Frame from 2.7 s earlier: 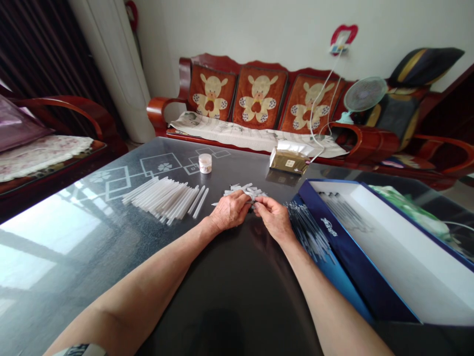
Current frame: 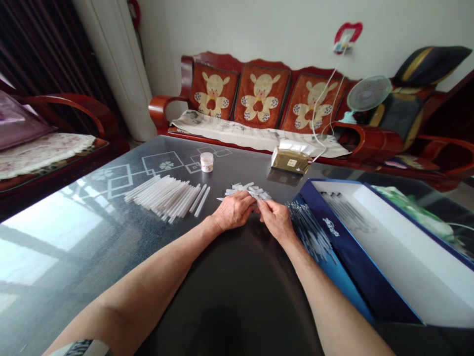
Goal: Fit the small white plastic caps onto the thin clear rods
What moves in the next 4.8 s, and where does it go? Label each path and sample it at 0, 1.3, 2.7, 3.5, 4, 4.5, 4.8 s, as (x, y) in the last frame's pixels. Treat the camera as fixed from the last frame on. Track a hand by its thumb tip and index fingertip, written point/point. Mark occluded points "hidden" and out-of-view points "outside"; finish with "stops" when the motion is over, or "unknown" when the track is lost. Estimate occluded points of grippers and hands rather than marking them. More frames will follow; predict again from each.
translucent pen barrel: (238, 202) (238, 187) (247, 199) (247, 199) (249, 202) (258, 198) (316, 180)
left hand: (253, 206)/(254, 206) (240, 179)/(241, 179) (252, 203)/(254, 197) (251, 204)/(251, 206) (250, 204)/(253, 204) (251, 203)/(260, 192) (244, 195)/(253, 178)
right hand: (259, 200)/(257, 213) (248, 210)/(246, 210) (268, 196)/(269, 196) (262, 199)/(260, 198) (259, 199)/(259, 202) (262, 204)/(256, 204) (339, 193)/(333, 191)

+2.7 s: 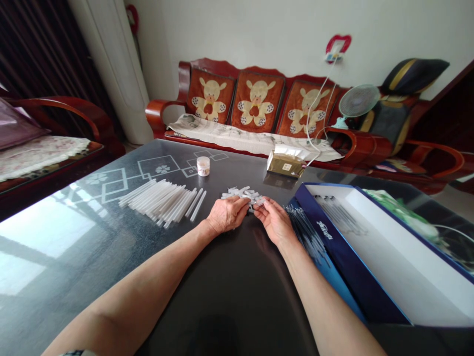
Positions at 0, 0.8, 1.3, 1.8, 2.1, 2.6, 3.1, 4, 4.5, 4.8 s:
translucent pen barrel: (243, 203) (243, 203) (245, 206) (253, 202) (309, 184) (354, 214) hidden hidden hidden hidden
translucent pen barrel: (199, 206) (199, 206) (199, 206) (199, 206) (199, 206) (199, 206) (199, 206) (214, 197) (222, 192) (229, 189)
left hand: (248, 207)/(249, 201) (247, 208)/(246, 210) (246, 208)/(248, 208) (247, 207)/(256, 196) (240, 199)/(248, 183) (239, 200)/(249, 188) (237, 198)/(244, 190) (203, 200)/(207, 197) (218, 193)/(223, 187) (227, 192)/(225, 189)
right hand: (263, 200)/(264, 199) (257, 203)/(255, 202) (255, 203)/(254, 205) (258, 208)/(252, 207) (331, 197)/(325, 195) (373, 221)/(369, 228) (351, 193)/(347, 197) (251, 224)/(244, 222) stops

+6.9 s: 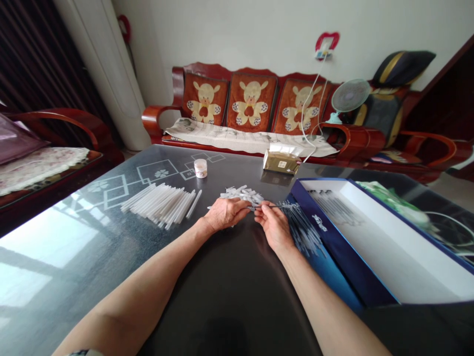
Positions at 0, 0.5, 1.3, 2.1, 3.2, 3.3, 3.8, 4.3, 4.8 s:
translucent pen barrel: (228, 208) (228, 208) (236, 202) (216, 195) (224, 196) (225, 196) (222, 197) (222, 200) (226, 205)
left hand: (248, 210)/(250, 205) (248, 210)/(251, 205) (240, 203)/(248, 194) (225, 189)/(228, 181) (233, 199)/(239, 192) (233, 199)/(239, 193) (232, 199)/(237, 193) (233, 199)/(238, 194) (241, 205)/(243, 201)
right hand: (262, 205)/(262, 204) (255, 208)/(257, 207) (256, 206)/(254, 203) (225, 238)/(218, 227) (233, 233)/(229, 233) (233, 233)/(228, 233) (242, 276)/(234, 263) (248, 222)/(243, 224) (258, 209)/(260, 206)

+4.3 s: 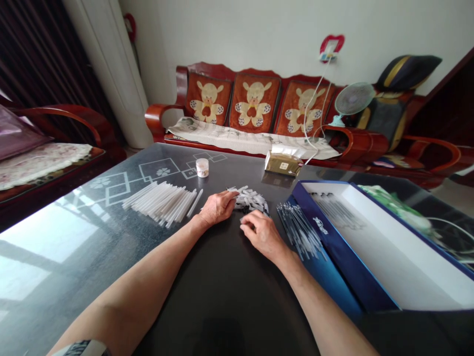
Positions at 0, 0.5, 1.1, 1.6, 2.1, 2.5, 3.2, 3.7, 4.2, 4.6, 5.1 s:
translucent pen barrel: (224, 200) (228, 205) (234, 207) stops
left hand: (234, 200)/(239, 194) (242, 206)/(245, 202) (251, 212)/(247, 214) (252, 215)/(249, 214) (251, 213)/(250, 210) (248, 209)/(252, 207) (248, 212)/(248, 215) stops
right hand: (248, 223)/(243, 225) (259, 210)/(261, 207) (254, 210)/(256, 207) (254, 212)/(255, 211) (255, 211)/(257, 209) (256, 210)/(258, 207) (252, 211)/(253, 208) (253, 209)/(252, 208) (256, 211)/(254, 212) (257, 209)/(254, 219) (255, 211)/(253, 216)

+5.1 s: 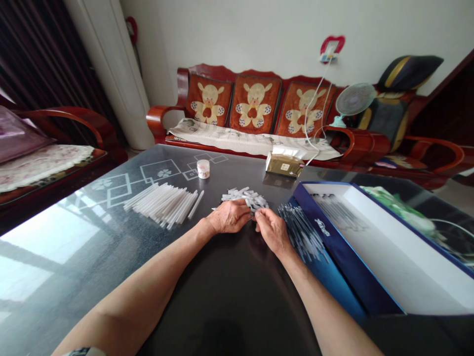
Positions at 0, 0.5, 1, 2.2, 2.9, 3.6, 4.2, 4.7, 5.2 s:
translucent pen barrel: (233, 210) (234, 210) (241, 194) (246, 206) (247, 209) (250, 211) (253, 209) (297, 188) (354, 209)
small white plastic cap: hidden hidden hidden (265, 205) (260, 208) (256, 211) hidden hidden hidden
left hand: (250, 215)/(247, 220) (250, 216)/(250, 218) (242, 188)/(241, 197) (251, 210)/(255, 204) (250, 212)/(249, 215) (252, 214)/(246, 218) (249, 212)/(250, 209) (242, 202)/(249, 186) (240, 204)/(249, 196)
right hand: (257, 213)/(254, 218) (255, 213)/(253, 220) (261, 207)/(256, 212) (266, 205)/(267, 200) (259, 209)/(261, 204) (260, 206)/(260, 210) (255, 215)/(253, 209) (322, 200)/(318, 199) (369, 218)/(365, 220)

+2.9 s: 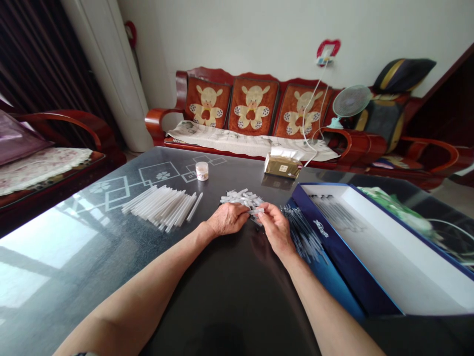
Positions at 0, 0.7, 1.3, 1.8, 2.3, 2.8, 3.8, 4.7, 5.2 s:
translucent pen barrel: (246, 211) (249, 213) (251, 211) (295, 189) (352, 210) hidden hidden hidden hidden
translucent pen barrel: (195, 207) (195, 207) (195, 207) (195, 207) (195, 207) (195, 207) hidden hidden (211, 228)
left hand: (248, 214)/(248, 217) (251, 216)/(245, 220) (248, 214)/(249, 211) (241, 204)/(247, 188) (239, 206)/(248, 198) (240, 207)/(245, 202) (201, 203)/(203, 201) unknown
right hand: (258, 211)/(260, 206) (259, 208)/(258, 212) (254, 217)/(252, 210) (319, 202)/(316, 200) (367, 218)/(363, 221) (358, 203)/(354, 207) (254, 238)/(249, 237) stops

